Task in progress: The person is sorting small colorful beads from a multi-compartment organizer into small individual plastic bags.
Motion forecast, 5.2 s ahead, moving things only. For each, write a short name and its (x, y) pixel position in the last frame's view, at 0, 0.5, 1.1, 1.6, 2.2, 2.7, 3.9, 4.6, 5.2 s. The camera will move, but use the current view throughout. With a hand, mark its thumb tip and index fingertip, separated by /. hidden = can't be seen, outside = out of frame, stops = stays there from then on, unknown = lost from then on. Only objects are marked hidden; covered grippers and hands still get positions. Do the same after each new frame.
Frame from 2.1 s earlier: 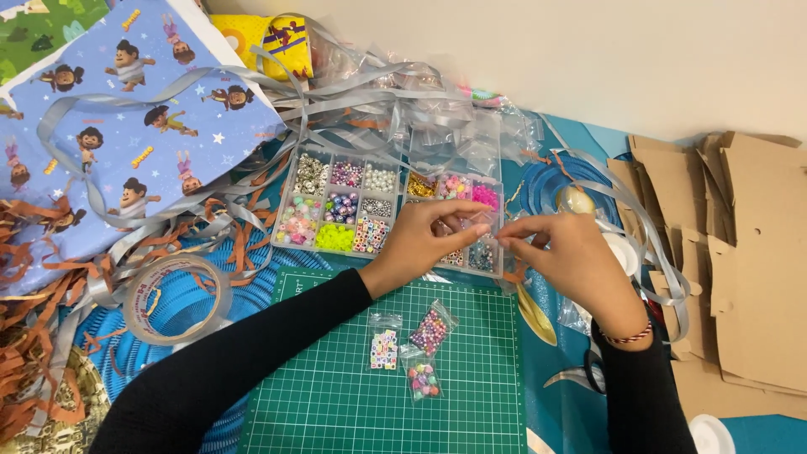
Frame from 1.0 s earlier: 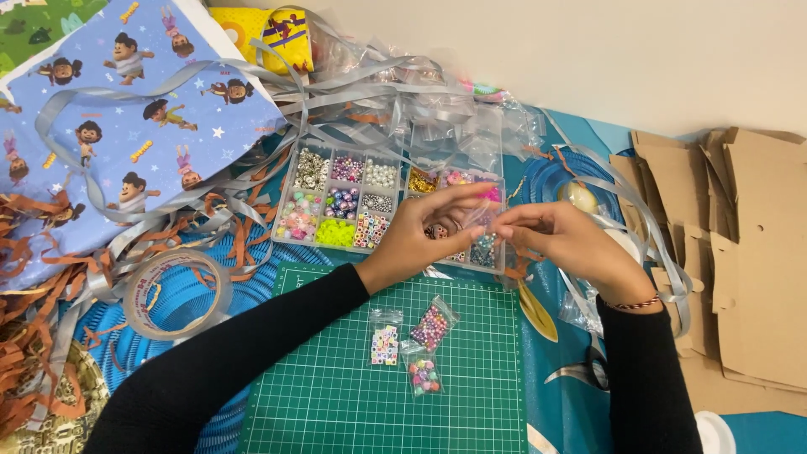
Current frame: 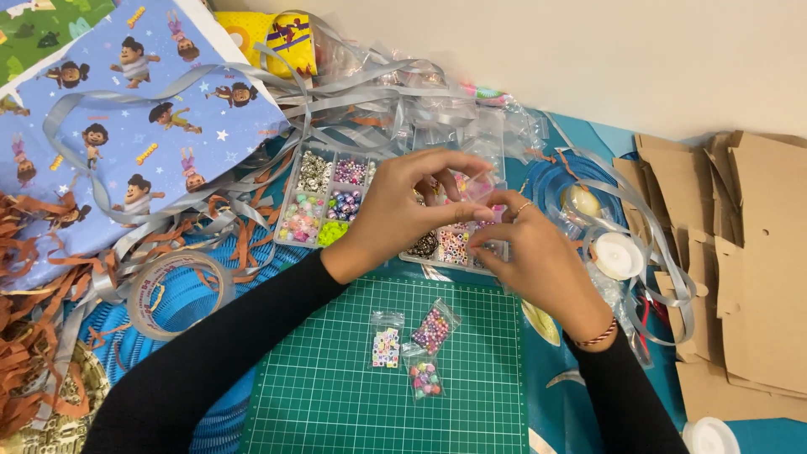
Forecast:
small clear plastic zip bag: (477, 192) (475, 185) (478, 219) (470, 220) (467, 222) (467, 221) (465, 222) (466, 223) (499, 236)
left hand: (492, 216)/(488, 164) (483, 216)/(490, 161) (489, 245)/(490, 204) (481, 242)/(479, 209) (480, 241)/(481, 210) (479, 240)/(480, 210) (478, 241)/(478, 209) (476, 243)/(478, 211) (507, 253)/(510, 222)
right hand: (477, 260)/(474, 256) (481, 231)/(478, 241) (504, 242)/(503, 237) (511, 217)/(510, 214) (503, 241)/(495, 240) (502, 246)/(493, 249) (486, 260)/(480, 254) (479, 258)/(477, 249) (530, 239)/(521, 223)

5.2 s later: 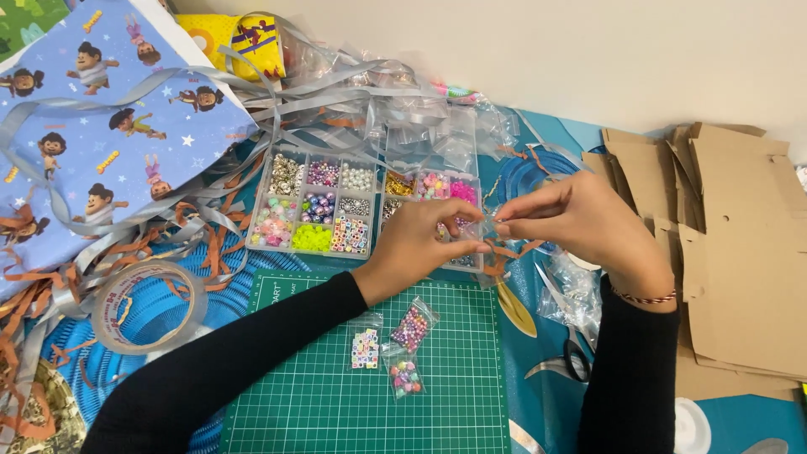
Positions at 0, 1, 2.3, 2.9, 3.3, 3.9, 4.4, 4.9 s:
small clear plastic zip bag: (472, 231) (466, 242) (449, 210) (450, 209) (450, 212) (464, 237) stops
left hand: (479, 248)/(481, 217) (478, 257)/(481, 227) (466, 223)/(460, 188) (464, 222)/(461, 189) (468, 226)/(462, 194) (477, 252)/(475, 226) (477, 251)/(473, 219) (473, 245)/(471, 215)
right hand: (500, 232)/(492, 218) (476, 239)/(476, 230) (461, 245)/(457, 242) (447, 240)/(464, 257) (463, 252)/(465, 241) (482, 221)/(479, 211) (479, 238)/(470, 223) (485, 232)/(470, 220)

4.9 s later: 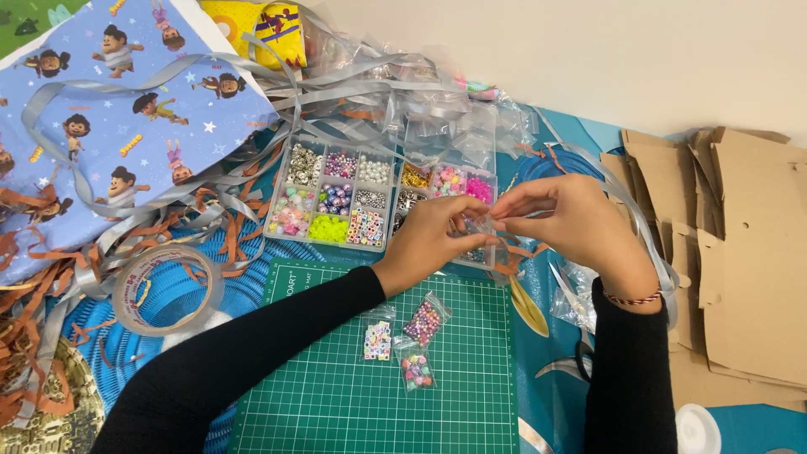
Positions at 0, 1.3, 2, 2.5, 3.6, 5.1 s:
small clear plastic zip bag: (483, 227) (458, 189) (466, 201) (448, 144) (450, 148) (444, 149)
left hand: (490, 241)/(489, 211) (473, 201)/(464, 170) (480, 216)/(477, 181) (467, 159)/(451, 124) (467, 162)/(454, 131) (431, 146)/(453, 128)
right hand: (504, 228)/(489, 215) (467, 216)/(472, 217) (489, 193)/(480, 187) (471, 185)/(472, 180) (437, 210)/(438, 205) (485, 230)/(479, 229)

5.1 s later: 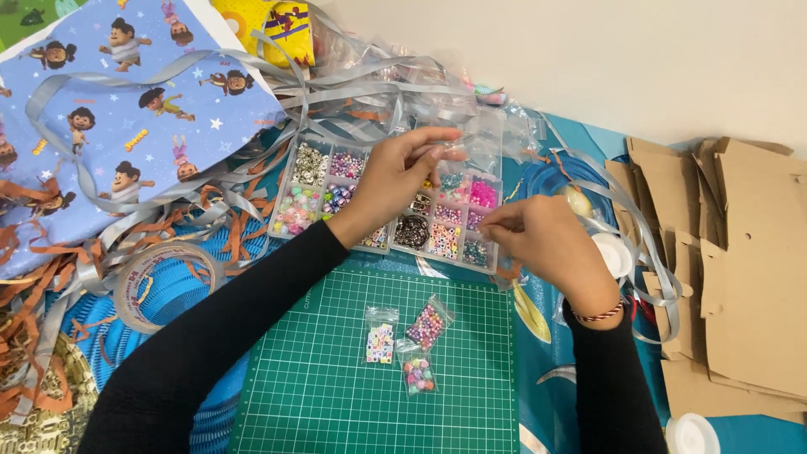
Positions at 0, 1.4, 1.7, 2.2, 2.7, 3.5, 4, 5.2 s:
small clear plastic zip bag: (451, 154) (482, 193) (483, 190) (478, 192) (482, 225) (484, 234) (483, 232) (476, 193)
left hand: (439, 151)/(461, 133) (486, 213)/(498, 174) (485, 211)/(494, 176) (488, 210)/(490, 176) (489, 241)/(495, 216) (487, 249)/(496, 223) (488, 248)/(496, 221) (487, 211)/(486, 177)
right hand: (490, 236)/(484, 235) (475, 253)/(465, 246) (471, 256)/(471, 256) (477, 250)/(469, 240) (517, 232)/(508, 217) (506, 233)/(498, 221) (509, 218)/(502, 217) (472, 254)/(468, 249)

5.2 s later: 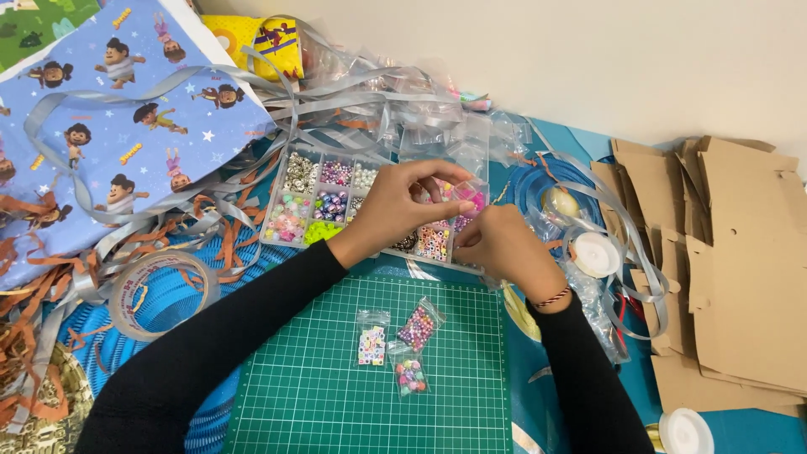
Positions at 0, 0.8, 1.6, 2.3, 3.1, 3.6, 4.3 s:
small clear plastic zip bag: (459, 194) (463, 229) (463, 229) (457, 201) (458, 200) (460, 215) (466, 232)
left hand: (470, 211)/(468, 178) (479, 243)/(481, 214) (473, 243)/(476, 213) (469, 211)/(468, 188) (467, 212)/(466, 189) (470, 227)/(471, 203) (468, 245)/(476, 222)
right hand: (461, 255)/(458, 251) (483, 225)/(479, 213) (488, 224)/(477, 213) (470, 248)/(463, 244) (447, 257)/(452, 251) (500, 231)/(498, 223) (490, 233)/(483, 225)

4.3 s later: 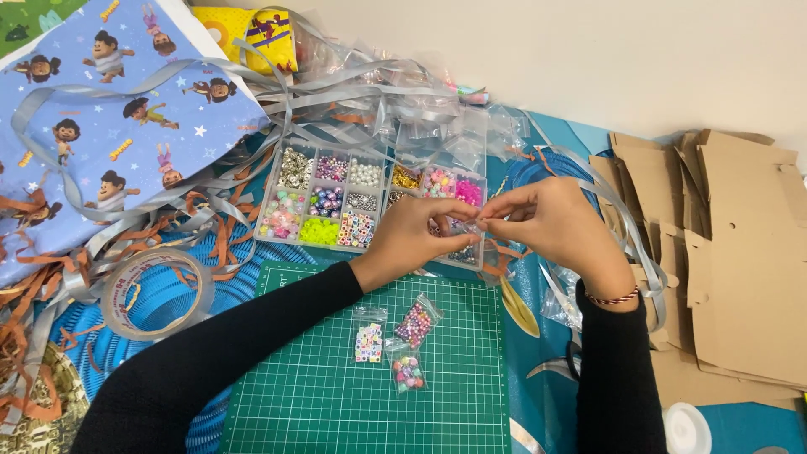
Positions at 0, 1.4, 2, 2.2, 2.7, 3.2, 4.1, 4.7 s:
small clear plastic zip bag: (465, 226) (456, 199) (457, 197) (453, 199) (465, 227) (464, 226) (451, 205) (454, 204)
left hand: (467, 239)/(476, 216) (471, 209)/(468, 181) (466, 210)/(463, 182) (465, 211)/(463, 186) (472, 239)/(476, 211) (469, 240)/(475, 211) (464, 213)/(466, 192) (464, 213)/(467, 193)
right hand: (489, 227)/(483, 219) (469, 257)/(469, 252) (451, 255)/(453, 248) (468, 243)/(471, 235) (487, 220)/(484, 212) (483, 216)/(482, 213) (447, 245)/(453, 247) (471, 238)/(473, 233)

